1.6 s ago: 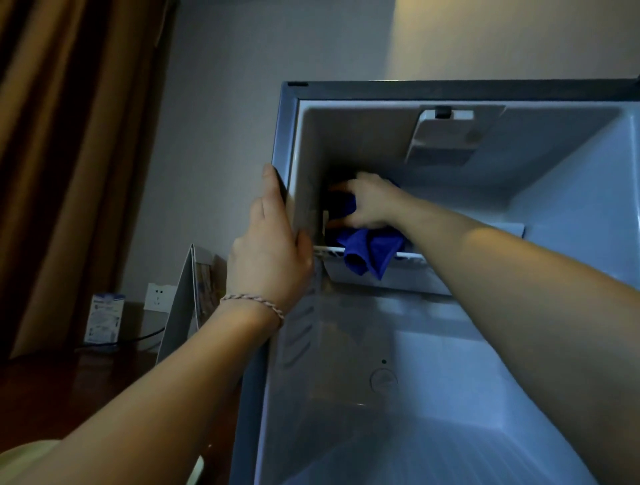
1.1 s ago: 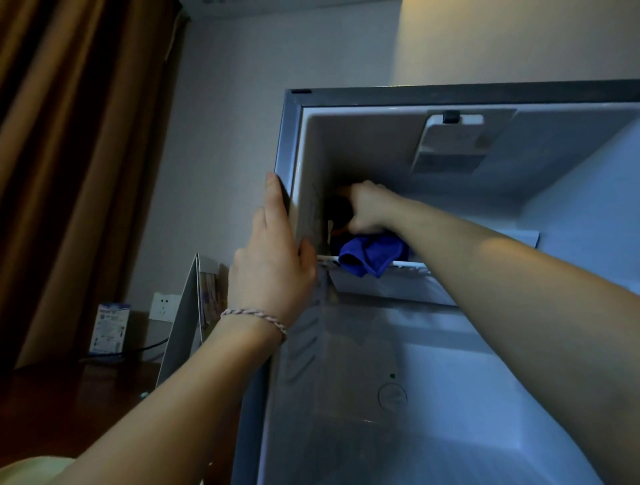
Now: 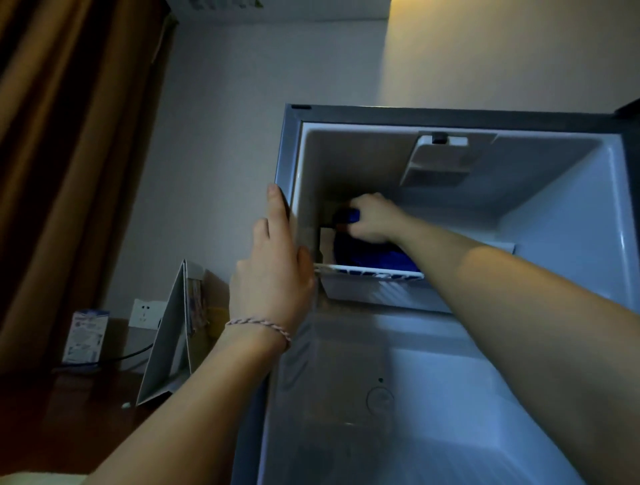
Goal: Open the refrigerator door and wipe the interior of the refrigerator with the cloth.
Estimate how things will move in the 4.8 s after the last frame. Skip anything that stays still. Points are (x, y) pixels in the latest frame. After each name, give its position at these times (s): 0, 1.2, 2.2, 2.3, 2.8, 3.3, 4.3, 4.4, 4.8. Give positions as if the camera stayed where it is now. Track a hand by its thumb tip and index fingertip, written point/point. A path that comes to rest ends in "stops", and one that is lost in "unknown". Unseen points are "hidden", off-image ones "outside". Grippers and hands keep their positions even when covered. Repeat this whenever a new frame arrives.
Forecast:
blue cloth: (368, 248) (353, 247) (352, 248) (354, 250) (451, 265) (466, 268) (345, 240) (346, 241) (414, 250)
right hand: (339, 230)/(344, 220) (324, 224)/(335, 214) (319, 223)/(320, 209) (320, 223)/(322, 207) (410, 259)/(419, 217) (414, 270)/(419, 236) (324, 241)/(323, 220) (329, 247)/(322, 227) (426, 250)/(424, 246)

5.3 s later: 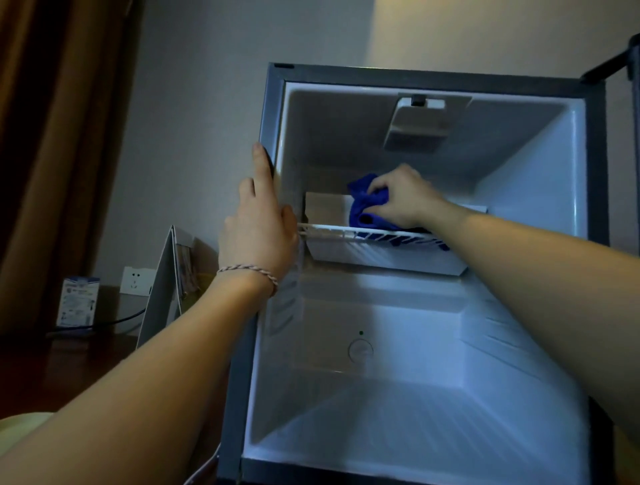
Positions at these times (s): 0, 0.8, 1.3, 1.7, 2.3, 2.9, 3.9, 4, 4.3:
blue cloth: (372, 208) (446, 217) (407, 210) (439, 207) (433, 342) (451, 404) (522, 409) (506, 396) (474, 376)
left hand: (288, 202)/(253, 140) (288, 205)/(255, 139) (287, 201)/(252, 138) (287, 205)/(258, 141) (382, 337)/(377, 307) (479, 388)/(442, 329) (501, 343)/(486, 356) (487, 338)/(475, 352) (458, 331)/(445, 342)
right hand: (363, 212)/(365, 199) (448, 223)/(443, 216) (397, 213)/(397, 198) (447, 209)/(446, 195) (436, 359)/(434, 338) (477, 412)/(468, 345) outside outside outside

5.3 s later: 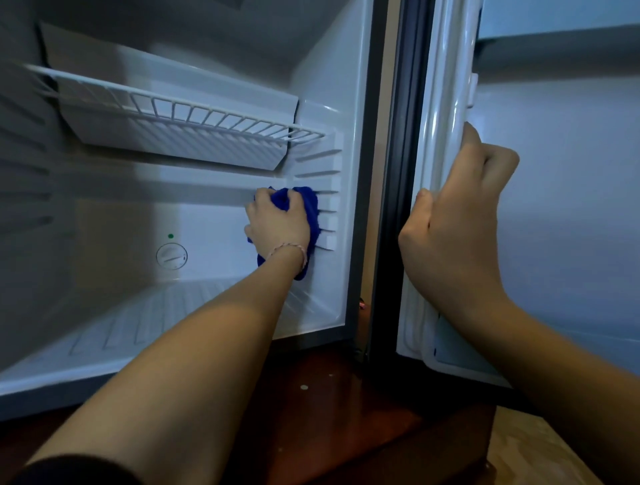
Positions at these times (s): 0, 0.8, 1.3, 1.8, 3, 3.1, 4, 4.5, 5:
blue cloth: (298, 222) (309, 255) (290, 234) (293, 256) (286, 252) (291, 257) (288, 255) (316, 247) (287, 238)
mini refrigerator door: (540, 200) (513, 210) (502, 212) (515, 213) (513, 212) (517, 217) (532, 202) (547, 199) (528, 195)
left hand: (289, 190)/(281, 196) (291, 224)/(287, 232) (274, 205)/(275, 205) (294, 227)/(294, 236) (302, 203)/(287, 211) (315, 207)/(300, 200) (296, 223)/(294, 222) (320, 210)/(318, 210) (285, 200)/(281, 203)

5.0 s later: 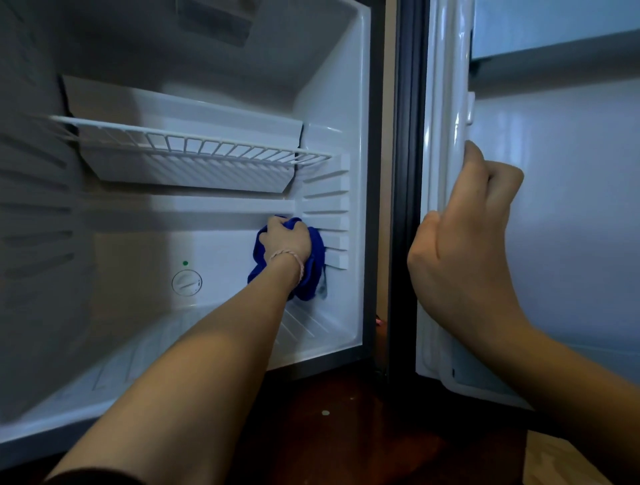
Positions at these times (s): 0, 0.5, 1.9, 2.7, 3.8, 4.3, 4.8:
blue cloth: (298, 258) (332, 265) (326, 246) (335, 251) (331, 239) (307, 237) (337, 238)
mini refrigerator door: (544, 215) (544, 220) (557, 207) (557, 207) (580, 199) (578, 192) (564, 197)
left hand: (295, 220)/(291, 224) (331, 223)/(325, 224) (317, 206)/(316, 209) (334, 212)/(330, 212) (328, 187)/(326, 190) (298, 194)/(299, 195) (331, 187)/(330, 191)

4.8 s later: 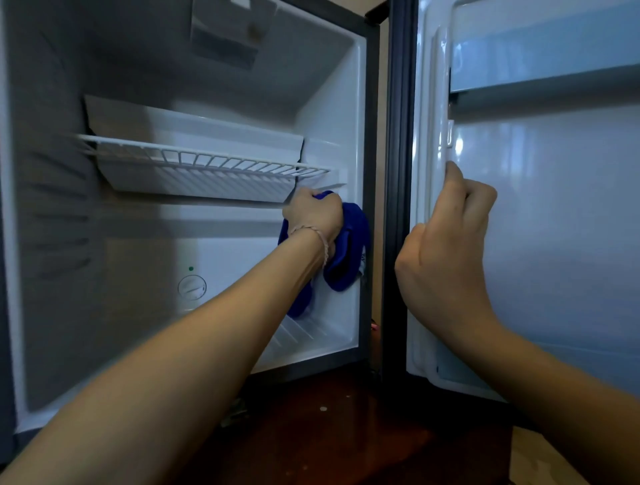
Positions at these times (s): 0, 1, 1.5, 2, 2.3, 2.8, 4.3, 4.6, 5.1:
blue cloth: (335, 246) (334, 229) (307, 231) (338, 228) (324, 228) (358, 150) (329, 117) (311, 129) (309, 134)
mini refrigerator door: (534, 212) (534, 207) (528, 211) (538, 209) (537, 209) (544, 201) (524, 177) (511, 175) (524, 178)
left hand: (329, 199)/(328, 202) (324, 185)/(317, 186) (298, 189)/(294, 188) (330, 184)/(328, 184) (319, 184)/(318, 185) (356, 83)/(352, 74) (334, 68)/(320, 63) (310, 93)/(296, 88) (316, 101)/(301, 99)

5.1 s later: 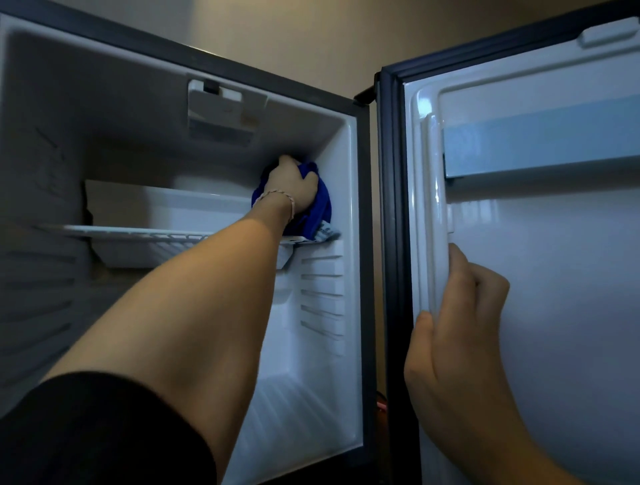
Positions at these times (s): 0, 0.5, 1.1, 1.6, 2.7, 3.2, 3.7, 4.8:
blue cloth: (305, 202) (305, 213) (306, 218) (331, 182) (371, 144) (372, 357) (379, 345) (385, 461)
mini refrigerator door: (534, 265) (542, 270) (549, 278) (560, 276) (619, 287) (633, 273) (632, 265) (636, 267)
left hand: (311, 173)/(297, 170) (320, 190)/(302, 198) (321, 191)/(313, 203) (339, 138)/(328, 136) (390, 76)/(381, 81) (395, 338)/(391, 330) (391, 266)/(389, 268) (399, 392)/(396, 397)
right hand: (425, 315)/(446, 244) (425, 311)/(446, 243) (429, 319)/(448, 247) (433, 321)/(451, 244) (443, 315)/(452, 243) (451, 317)/(459, 250) stops

